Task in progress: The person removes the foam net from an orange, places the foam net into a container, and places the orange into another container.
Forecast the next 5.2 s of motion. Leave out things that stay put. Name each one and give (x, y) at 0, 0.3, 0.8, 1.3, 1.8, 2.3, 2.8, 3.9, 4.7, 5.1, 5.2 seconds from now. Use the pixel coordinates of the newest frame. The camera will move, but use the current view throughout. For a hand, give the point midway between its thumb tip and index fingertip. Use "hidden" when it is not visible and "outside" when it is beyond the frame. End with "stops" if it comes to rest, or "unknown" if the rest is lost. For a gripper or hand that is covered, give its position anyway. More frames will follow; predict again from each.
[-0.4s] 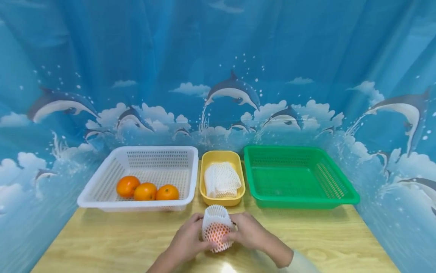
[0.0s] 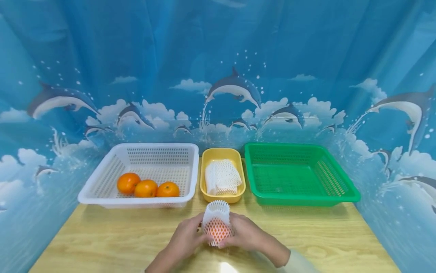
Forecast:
white foam net: (217, 221) (219, 220) (222, 219) (221, 217) (220, 215) (216, 210) (219, 207) (218, 175) stops
left hand: (213, 229) (211, 228) (216, 228) (219, 230) (212, 226) (213, 223) (217, 226) (219, 233) stops
right hand: (216, 233) (220, 236) (230, 237) (227, 233) (223, 226) (223, 225) (225, 220) (232, 192) (225, 174) (212, 179) (210, 179)

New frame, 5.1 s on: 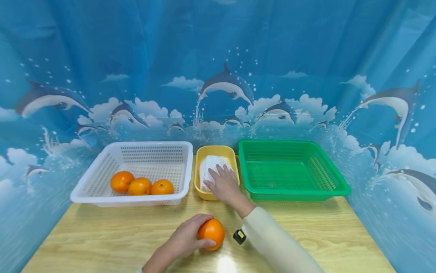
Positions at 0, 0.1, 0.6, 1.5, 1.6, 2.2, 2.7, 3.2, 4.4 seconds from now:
orange: (211, 234) (211, 234) (211, 234) (211, 235) (211, 235) (211, 237) (210, 237) (203, 239) (168, 170)
left hand: (214, 231) (214, 230) (214, 230) (214, 231) (214, 232) (214, 235) (215, 237) (204, 235) (169, 164)
right hand: (206, 176) (204, 177) (203, 180) (207, 177) (205, 175) (188, 178) (185, 180) stops

